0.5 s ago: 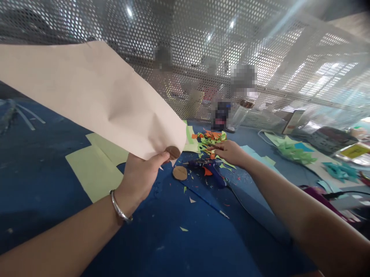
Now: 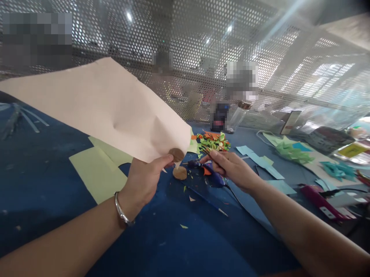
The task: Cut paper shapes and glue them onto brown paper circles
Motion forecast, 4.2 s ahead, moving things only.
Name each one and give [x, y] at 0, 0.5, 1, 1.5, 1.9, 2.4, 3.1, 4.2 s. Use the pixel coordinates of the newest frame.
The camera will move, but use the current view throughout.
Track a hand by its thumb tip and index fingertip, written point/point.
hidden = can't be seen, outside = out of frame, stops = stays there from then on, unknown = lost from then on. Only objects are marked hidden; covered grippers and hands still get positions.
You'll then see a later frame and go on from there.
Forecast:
pink paper sheet: [110, 108] [115, 107] [128, 109] [129, 95] [133, 84] [172, 110] [187, 153] [193, 158]
small thread snips: [213, 158] [207, 163] [200, 167] [200, 169] [199, 169] [206, 171] [208, 169] [202, 176]
brown paper circle: [176, 155] [183, 161] [192, 170] [193, 171] [187, 171] [188, 178] [189, 170] [194, 176]
left hand: [175, 153]/[172, 147] [182, 159]/[179, 149] [192, 166]/[190, 162] [189, 169]/[191, 164] [185, 166]/[185, 154] [189, 174]/[192, 159] [196, 169]/[195, 165] [200, 176]/[201, 171]
right hand: [211, 151]/[203, 167] [202, 164]/[196, 183] [202, 164]/[203, 187] [202, 168]/[205, 190] [202, 169]/[206, 189] [194, 179]/[195, 180] [201, 175]/[198, 181] [205, 169]/[203, 192]

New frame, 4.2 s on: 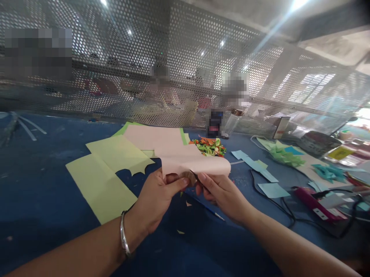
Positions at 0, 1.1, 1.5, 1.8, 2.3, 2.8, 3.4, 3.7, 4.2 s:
pink paper sheet: [188, 162] [195, 172] [195, 173] [195, 172] [193, 174] [193, 172] [189, 173] [189, 174] [186, 172]
brown paper circle: [189, 178] [193, 187] [193, 188] [193, 187] [193, 189] [192, 189] [191, 189] [191, 190] [191, 192]
left hand: [195, 179]/[196, 174] [199, 188]/[197, 180] [198, 188]/[199, 179] [199, 188]/[198, 179] [200, 190]/[198, 186] [199, 189]/[198, 183] [196, 193]/[187, 167] [196, 194]/[189, 172] [196, 194]/[188, 178]
right hand: [200, 173]/[198, 195] [204, 180]/[204, 202] [203, 182]/[205, 201] [204, 181]/[204, 201] [204, 181]/[204, 201] [203, 181]/[205, 201] [202, 185]/[208, 201] stops

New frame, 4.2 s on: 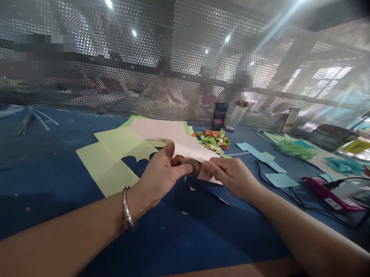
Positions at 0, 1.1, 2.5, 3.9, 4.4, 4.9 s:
pink paper sheet: [188, 148] [192, 149] [194, 150] [182, 151] stops
small thread snips: [201, 162] [203, 161] [205, 162] [207, 162] [212, 160] [222, 158]
brown paper circle: [193, 166] [194, 163] [194, 162] hidden [194, 169] [200, 168]
left hand: [198, 168]/[190, 154] [198, 167]/[184, 148] [203, 169]/[188, 153] [190, 218]/[198, 198] [204, 177]/[199, 151] [206, 165]/[195, 169]
right hand: [204, 164]/[211, 180] [209, 164]/[215, 178] [209, 164]/[216, 179] [210, 165]/[215, 179] [200, 175]/[203, 172] [206, 167]/[208, 166]

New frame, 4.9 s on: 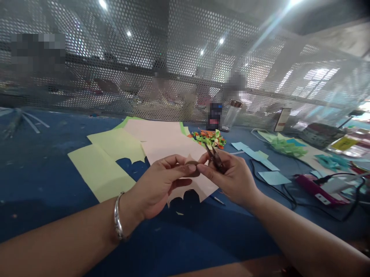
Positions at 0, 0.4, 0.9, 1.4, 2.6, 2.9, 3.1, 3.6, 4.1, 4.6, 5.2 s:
small thread snips: [214, 158] [201, 156] [197, 163] [197, 163] [200, 162] [200, 162] [200, 161] [199, 161] [197, 161] [197, 165] [203, 157]
brown paper circle: [193, 168] [185, 162] [189, 166] [189, 167] [189, 164] [188, 164] [186, 162] [186, 162] [187, 165] [188, 169] [187, 184]
left hand: [198, 165]/[188, 170] [192, 160]/[192, 163] [196, 161]/[195, 168] [197, 164]/[197, 171] [195, 166]/[194, 170] [194, 165]/[192, 172] [194, 164]/[191, 171] [193, 165]/[191, 171] [195, 171]/[198, 171] [196, 175]/[192, 183] [199, 198]/[189, 210]
right hand: [199, 167]/[201, 166] [201, 161]/[204, 173] [196, 168]/[198, 176] [198, 168]/[201, 177] [200, 167]/[208, 178] [200, 167]/[208, 178] [200, 165]/[211, 178] [199, 164]/[210, 177] [198, 166]/[210, 178] [199, 170]/[207, 181] [203, 162]/[213, 172]

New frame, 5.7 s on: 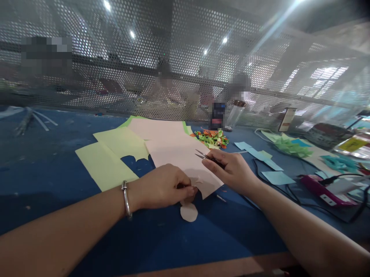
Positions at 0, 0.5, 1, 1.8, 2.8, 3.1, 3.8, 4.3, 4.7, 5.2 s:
pink paper sheet: [179, 158] [187, 164] [189, 163] [182, 146] [207, 111] [213, 120] [202, 124] [192, 125] [190, 125] [189, 132]
small thread snips: [208, 158] [219, 152] [222, 150] [225, 147] [242, 136] [244, 136] [238, 135] [231, 134] stops
brown paper circle: hidden hidden hidden hidden [179, 164] [179, 162] [167, 141] [167, 144] [168, 147] [173, 156]
left hand: [196, 190]/[185, 203] [165, 155]/[159, 149] [167, 150]/[154, 135] [173, 150]/[169, 137] [179, 169]/[178, 160] [180, 168]/[176, 159] [167, 133]/[168, 137] [169, 136]/[167, 139] [171, 139]/[165, 137] [177, 147]/[173, 147]
right hand: [203, 162]/[211, 169] [212, 153]/[223, 162] unknown

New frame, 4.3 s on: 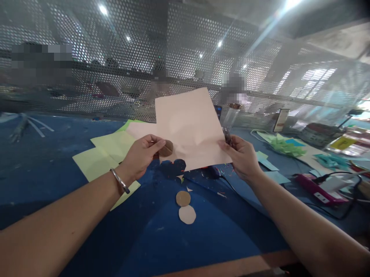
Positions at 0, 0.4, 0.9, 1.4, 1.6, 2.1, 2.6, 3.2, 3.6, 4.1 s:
pink paper sheet: [190, 129] [188, 129] [187, 136] [172, 142] [174, 147] [174, 148] [172, 145] [175, 143] [160, 137] [175, 141]
small thread snips: [227, 137] [227, 137] [228, 139] [204, 162] [197, 166] [196, 164] [197, 170] [203, 175] [198, 156] [201, 157]
brown paper circle: [166, 148] [167, 151] [172, 160] [182, 165] [181, 168] [181, 167] [180, 163] [182, 164] [174, 146] [188, 151]
left hand: [167, 140]/[165, 143] [170, 143]/[164, 141] [175, 151]/[172, 151] [184, 157]/[181, 153] [185, 158]/[181, 154] [185, 158]/[179, 156] [184, 154]/[178, 153] [190, 161]/[191, 157] [180, 143]/[179, 140] [191, 147]/[192, 142]
right hand: [219, 143]/[218, 140] [220, 143]/[219, 141] [220, 142]/[221, 143] [194, 166]/[197, 159] [188, 173]/[191, 161] [188, 173]/[191, 161] [191, 174]/[185, 164] [199, 174]/[191, 165] [200, 157]/[198, 165] [202, 151]/[202, 168]

